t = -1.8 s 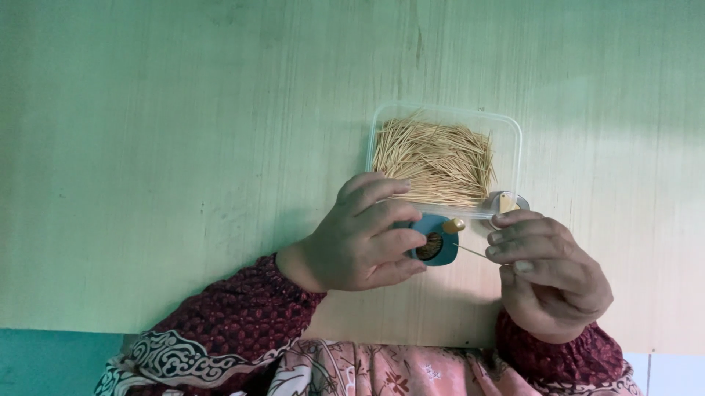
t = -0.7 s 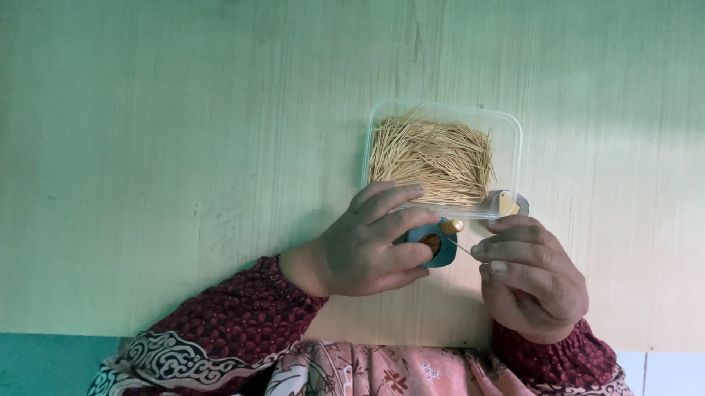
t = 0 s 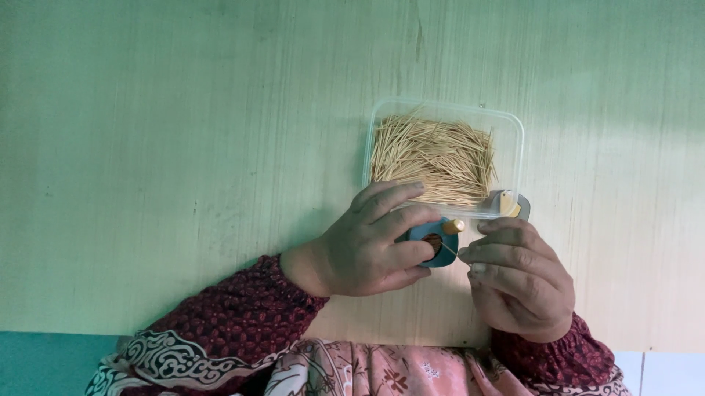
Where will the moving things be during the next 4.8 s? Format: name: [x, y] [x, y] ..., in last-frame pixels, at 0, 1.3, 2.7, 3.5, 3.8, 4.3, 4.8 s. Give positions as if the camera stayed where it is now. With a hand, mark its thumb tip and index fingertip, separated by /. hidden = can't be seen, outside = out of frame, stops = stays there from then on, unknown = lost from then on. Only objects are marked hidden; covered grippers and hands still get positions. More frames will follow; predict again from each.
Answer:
wooden toothpick: [455, 254] [450, 250] [441, 262] [452, 249] [447, 246] [442, 247] [438, 245]
right hand: [476, 269]/[473, 270] [467, 264]/[468, 264] [458, 286]/[459, 282] [479, 256]/[478, 261] [464, 248]/[468, 252] [453, 250]/[458, 253] [454, 244]/[451, 247]

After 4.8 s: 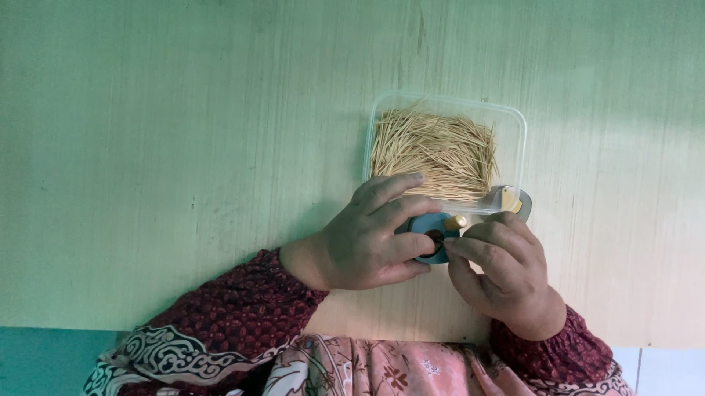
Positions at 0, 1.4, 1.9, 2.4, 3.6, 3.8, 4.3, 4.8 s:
left hand: [438, 263]/[420, 248] [438, 263]/[424, 243] [437, 265]/[430, 236] [435, 264]/[430, 237] [404, 201]/[395, 190] [404, 197]/[394, 187] [407, 203]/[397, 193] [410, 200]/[404, 194]
right hand: [455, 241]/[452, 245] [473, 245]/[447, 242] [459, 252]/[434, 242] [457, 254]/[432, 242] [474, 195]/[475, 194] [468, 178]/[473, 172] [449, 165]/[455, 165] [473, 171]/[477, 165]

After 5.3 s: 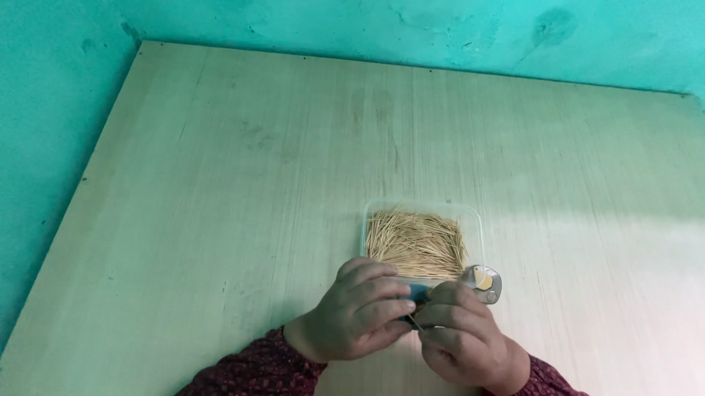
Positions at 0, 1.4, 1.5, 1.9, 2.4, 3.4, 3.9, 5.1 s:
wooden toothpick: [416, 323] hidden hidden [426, 289] [429, 314] [472, 269] [439, 273] hidden
left hand: [412, 324]/[410, 307] [397, 252]/[393, 251] [406, 262]/[405, 257] [434, 308]/[410, 299] [429, 311]/[435, 321] [420, 272]/[410, 264] [429, 281]/[425, 252] [430, 281]/[426, 250]
right hand: [426, 331]/[427, 335] [493, 258]/[500, 271] [475, 268]/[474, 280] [440, 311]/[444, 310] [439, 331]/[450, 329] [500, 270]/[513, 275] [450, 272]/[456, 275] [449, 263]/[433, 262]

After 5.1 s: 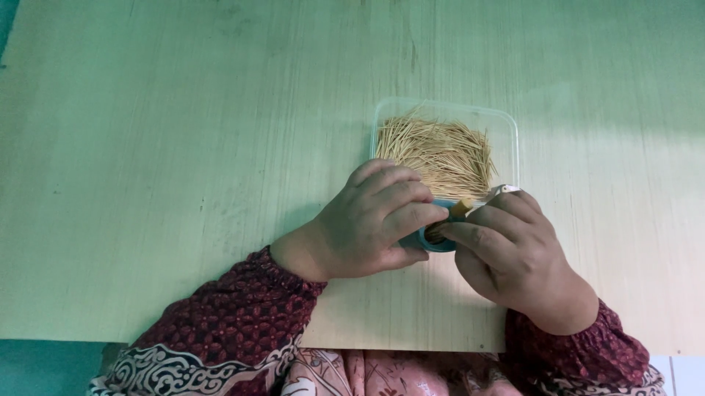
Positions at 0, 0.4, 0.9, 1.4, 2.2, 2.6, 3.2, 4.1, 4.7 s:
left hand: [442, 250]/[440, 215] [440, 251]/[440, 214] [440, 251]/[440, 216] [439, 248]/[440, 215] [395, 183]/[391, 177] [394, 197]/[382, 188] [395, 189]/[385, 184] [395, 180]/[392, 177] [384, 168]/[400, 171]
right hand: [465, 230]/[446, 229] [483, 233]/[452, 226] [470, 235]/[441, 232] [469, 231]/[441, 223] [498, 188]/[484, 192] [482, 192]/[481, 205] [459, 165]/[461, 159] [431, 163]/[435, 159] [480, 165]/[482, 175]

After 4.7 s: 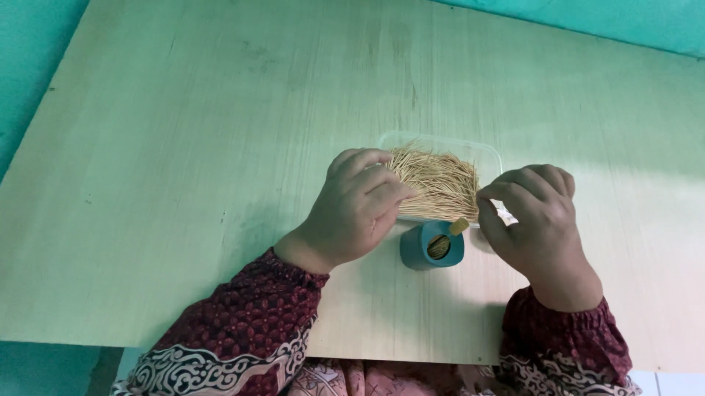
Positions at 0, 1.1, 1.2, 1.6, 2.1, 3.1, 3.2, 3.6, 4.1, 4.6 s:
wooden toothpick: hidden hidden [436, 226] [432, 237] [437, 230] [497, 261] [493, 260] [463, 262] [450, 257] hidden
left hand: [398, 194]/[413, 197] [404, 209]/[412, 204] [428, 235]/[433, 211] [436, 238]/[441, 236] [428, 231]/[436, 232] [424, 240]/[424, 230] [426, 250]/[428, 241] stops
right hand: [481, 194]/[484, 203] [499, 211]/[494, 225] [484, 220]/[479, 232] [466, 231]/[460, 244] [475, 240]/[480, 236] [516, 261]/[539, 262] [510, 265]/[534, 259] [476, 267]/[491, 271] [473, 247]/[462, 253] [483, 250]/[464, 251]

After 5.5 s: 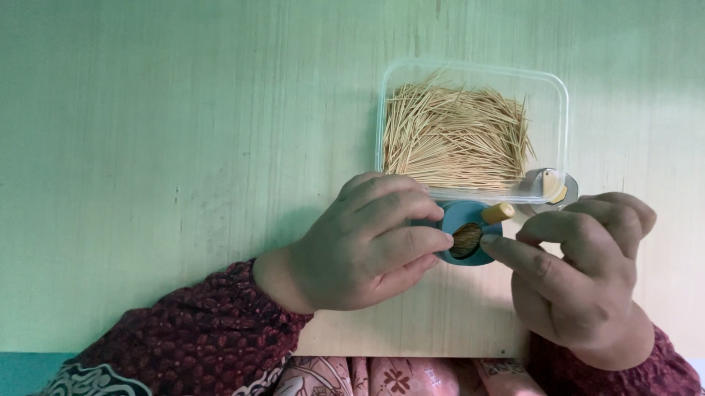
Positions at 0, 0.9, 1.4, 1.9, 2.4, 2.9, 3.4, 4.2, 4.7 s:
left hand: [438, 250]/[444, 242] [451, 254]/[454, 248] [446, 250]/[454, 241] [432, 253]/[441, 245] [436, 276]/[452, 228] [434, 267]/[453, 226] [433, 265]/[452, 226] [445, 271]/[453, 217] [424, 225]/[428, 217]
right hand: [537, 236]/[493, 242] [498, 261]/[480, 262] [493, 200]/[482, 189] [485, 194]/[470, 197] [508, 165]/[503, 169] [476, 153]/[482, 154] [481, 150]/[484, 156] [501, 147]/[503, 161] [526, 188]/[520, 211]

